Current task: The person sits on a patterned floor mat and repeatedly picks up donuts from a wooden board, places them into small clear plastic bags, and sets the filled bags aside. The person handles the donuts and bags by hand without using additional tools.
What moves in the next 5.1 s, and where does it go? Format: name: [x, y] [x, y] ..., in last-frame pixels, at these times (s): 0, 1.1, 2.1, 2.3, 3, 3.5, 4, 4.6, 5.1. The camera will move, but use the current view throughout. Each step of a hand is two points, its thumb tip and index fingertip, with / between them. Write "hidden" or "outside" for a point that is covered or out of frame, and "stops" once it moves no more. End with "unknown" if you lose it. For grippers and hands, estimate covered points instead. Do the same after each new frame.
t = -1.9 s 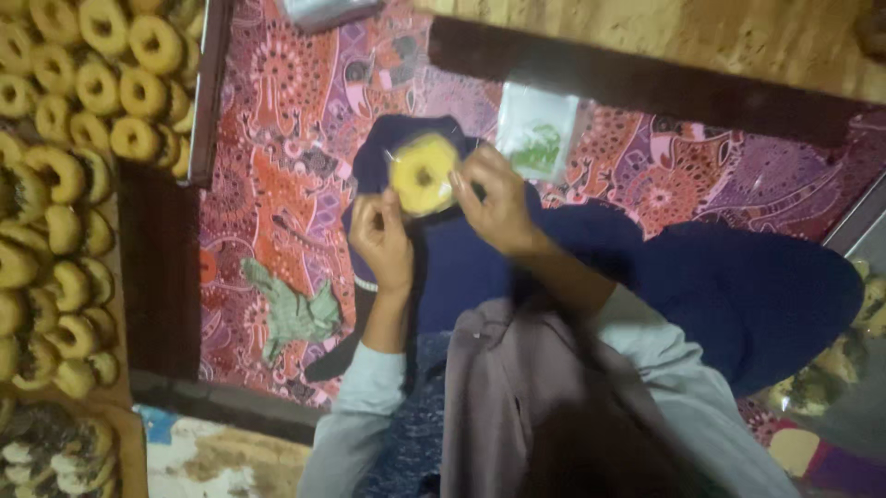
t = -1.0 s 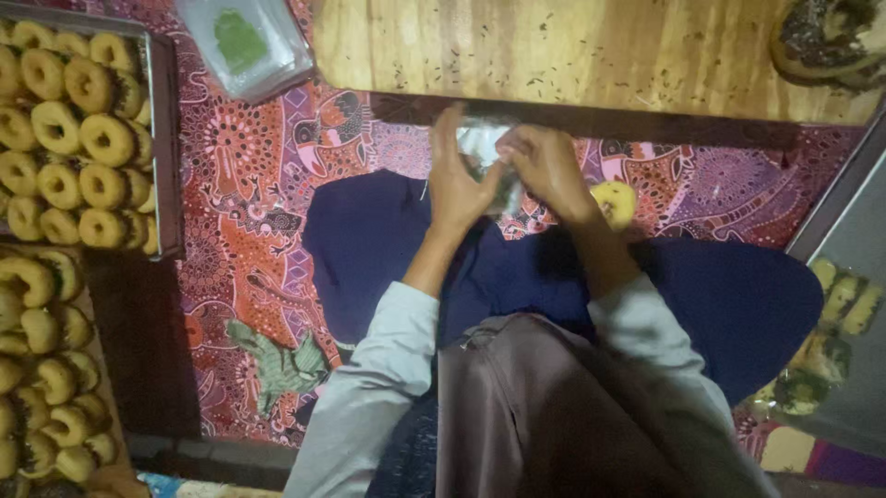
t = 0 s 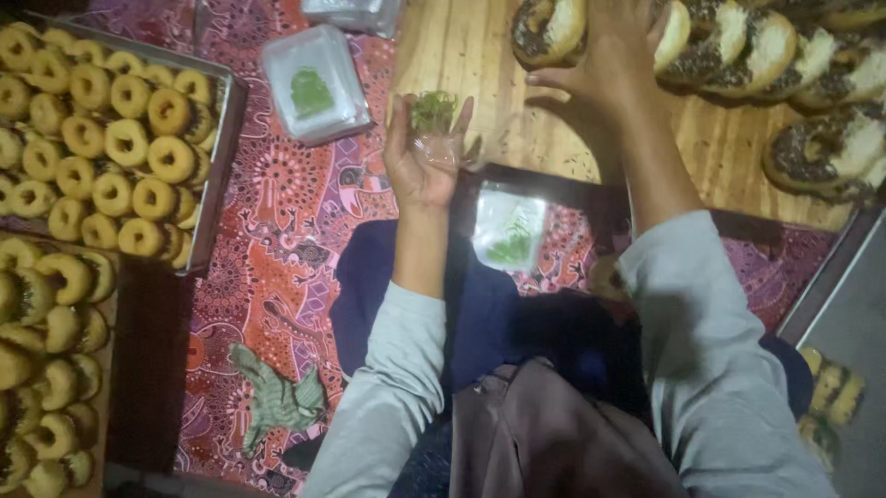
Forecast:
sprinkled donut: [548, 28] [474, 171] [424, 302] [432, 325] [483, 270] [621, 278] [611, 295] stops
clear plastic bag with green print: [440, 133] [477, 186] [421, 300] [428, 323] [484, 273] [622, 278] [611, 295] stops
clear plastic bag with green print: [508, 230] [508, 230] [508, 230] [508, 230] [508, 230] [515, 222] [554, 235] [537, 236] [516, 206]
left hand: [402, 115]/[410, 110] [511, 259]/[505, 238] [392, 309]/[398, 296] [378, 301]/[379, 281] [470, 290]/[468, 294] [583, 232]/[584, 226] [558, 208]/[561, 201] [528, 235]/[532, 228] [520, 236]/[501, 198]
right hand: [527, 91]/outside [480, 217]/[499, 156] [459, 315]/[451, 264] [447, 310]/[431, 293] [501, 271]/[508, 256] [648, 257]/[677, 239] [604, 214]/[601, 217] [572, 237]/[565, 228] [526, 246]/[525, 199]

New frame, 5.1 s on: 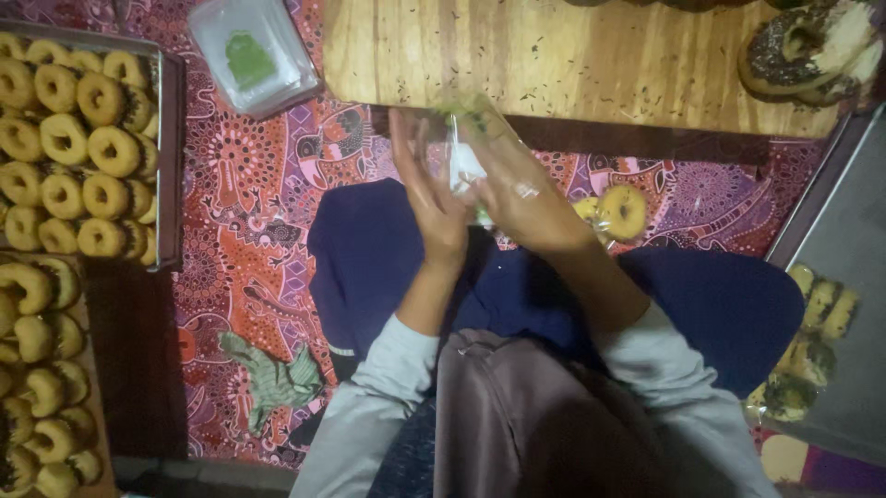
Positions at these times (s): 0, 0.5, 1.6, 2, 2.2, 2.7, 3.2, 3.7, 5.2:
donut in clear bag: [623, 212] [623, 212] [623, 212] [623, 212] [623, 212] [623, 212] [623, 212] [623, 212] outside
sprinkled donut: [588, 219] [588, 219] [588, 219] [588, 219] [588, 219] [588, 219] [588, 219] [588, 219] outside
clear plastic bag with green print: [588, 219] [588, 219] [588, 219] [588, 219] [588, 219] [588, 219] [588, 219] [588, 219] outside
sprinkled donut: hidden hidden [393, 188] [385, 296] [371, 289] [386, 277] [398, 296] [389, 257] outside
clear plastic bag with green print: [468, 149] [397, 100] [408, 177] [405, 277] [393, 266] [404, 259] [413, 284] [392, 252] outside
left hand: [465, 180]/[438, 139] [325, 85]/[357, 68] [442, 258]/[420, 229] [371, 292]/[368, 283] [344, 275]/[352, 265] [348, 268]/[354, 259] [323, 269]/[366, 254] [359, 273]/[366, 283] outside

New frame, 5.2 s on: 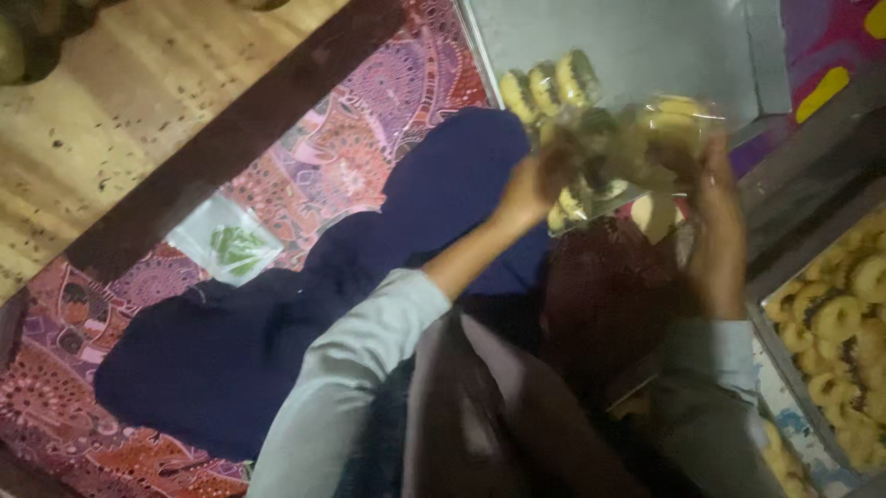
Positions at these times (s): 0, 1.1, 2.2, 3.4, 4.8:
clear plastic bag with green print: [226, 239] [226, 239] [180, 263] [26, 268] [40, 284]
left hand: [563, 159]/[566, 146] [309, 234]/[307, 223] [186, 268]/[169, 259] [40, 290]/outside [111, 339]/[71, 346]
right hand: [676, 154]/[706, 121] [585, 132]/[605, 95] [198, 243]/[187, 196] [57, 316]/outside [64, 331]/outside

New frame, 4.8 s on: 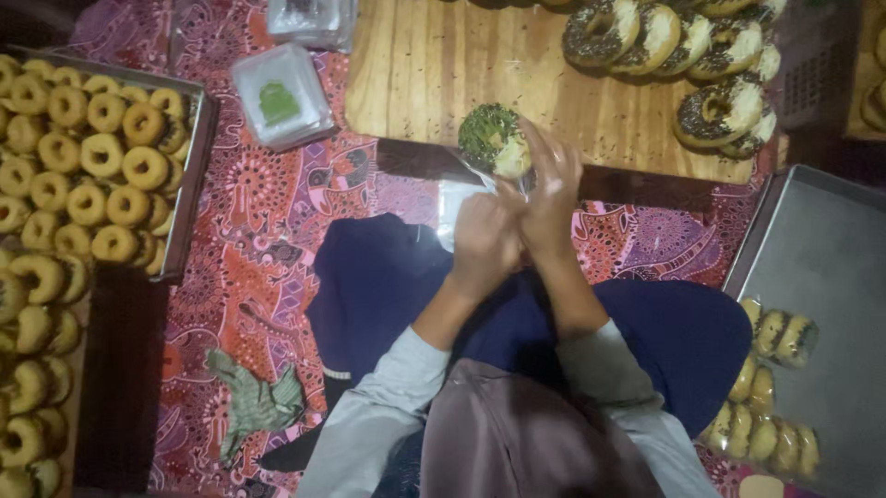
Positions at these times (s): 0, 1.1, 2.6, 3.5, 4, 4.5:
sprinkled donut: [494, 140] [382, 307] [572, 282] stops
clear plastic bag with green print: [496, 147] [384, 297] [572, 282] stops
sprinkled donut: [599, 30] [599, 30] [599, 30] [599, 30] [599, 30] [577, 127]
clear plastic bag with green print: [460, 213] [460, 213] [510, 236] [557, 137] [532, 139] [468, 123]
left hand: [517, 208]/[516, 193] [356, 293]/[357, 280] [469, 241]/[461, 216] [540, 161]/[533, 110] [495, 90]/[493, 81] [425, 108]/[449, 100]
right hand: [500, 180]/[525, 129] [435, 264]/[428, 245] [530, 198]/[540, 188] [536, 191]/[525, 152] [546, 143]/[542, 125] [553, 157]/[605, 87]

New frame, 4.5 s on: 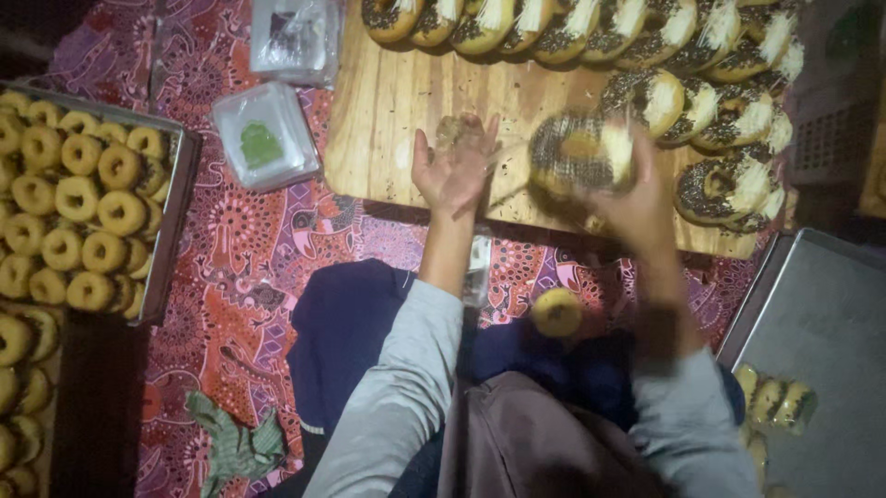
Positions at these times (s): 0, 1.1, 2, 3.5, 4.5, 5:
sprinkled donut: [581, 156] [386, 340] hidden [387, 314] [593, 302] [593, 302]
clear plastic bag with green print: [468, 149] [372, 347] hidden [387, 314] [593, 302] [593, 302]
clear plastic bag with green print: hidden hidden hidden [467, 256] [503, 235] [570, 214]
left hand: [422, 129]/[448, 123] [365, 321]/[374, 307] [379, 331]/[352, 314] [359, 313]/[362, 330] [507, 246]/[494, 227] [555, 244]/[545, 215]
right hand: [557, 190]/[612, 117] [385, 325]/[389, 313] [414, 327]/[408, 303] [405, 287]/[419, 298] [512, 238]/[510, 225] [558, 250]/[565, 214]

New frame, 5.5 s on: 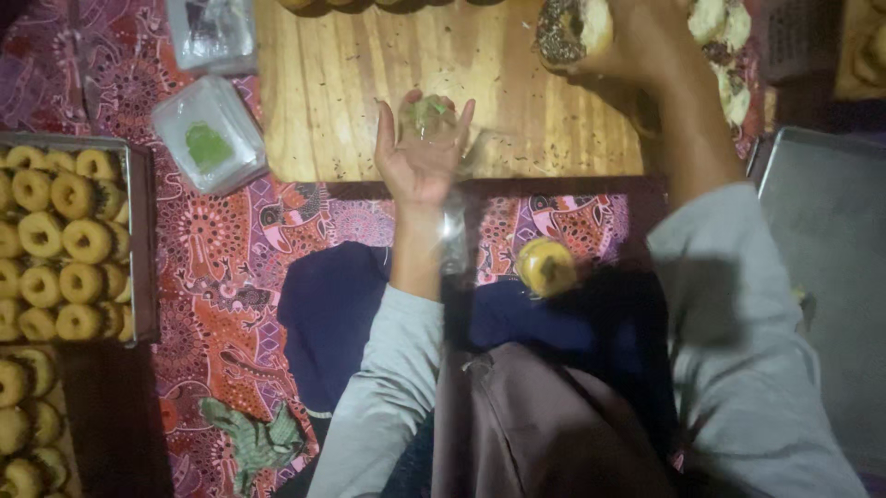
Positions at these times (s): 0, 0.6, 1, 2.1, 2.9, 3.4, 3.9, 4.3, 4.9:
sprinkled donut: [547, 267] [547, 267] [547, 267] [547, 267] [547, 267] [566, 255] [566, 258] [606, 243] [572, 253]
clear plastic bag with green print: [547, 267] [547, 267] [547, 267] [547, 267] [547, 267] [563, 258] [563, 262] [606, 247] [571, 257]
sprinkled donut: [574, 30] [495, 166] [468, 133] [342, 358] [369, 307] [585, 249] [580, 253] [619, 244] [587, 251]
clear plastic bag with green print: [438, 134] [467, 142] [463, 147] [333, 353] [371, 307] [585, 251] [582, 254] [621, 245] [590, 252]
left hand: [389, 109]/[413, 97] [402, 129]/[438, 87] [506, 209]/[474, 185] [314, 345]/[322, 333] [350, 328]/[354, 340] [539, 269]/[539, 264] [529, 279]/[530, 277] [519, 257]/[517, 253] [491, 238]/[492, 231]
right hand: [574, 77]/outside [476, 204]/[519, 138] [466, 179]/[497, 116] [392, 314]/[382, 289] [398, 292]/[404, 285] [590, 240]/[582, 232] [587, 241]/[570, 238] [640, 231]/[617, 224] [599, 244]/[590, 233]

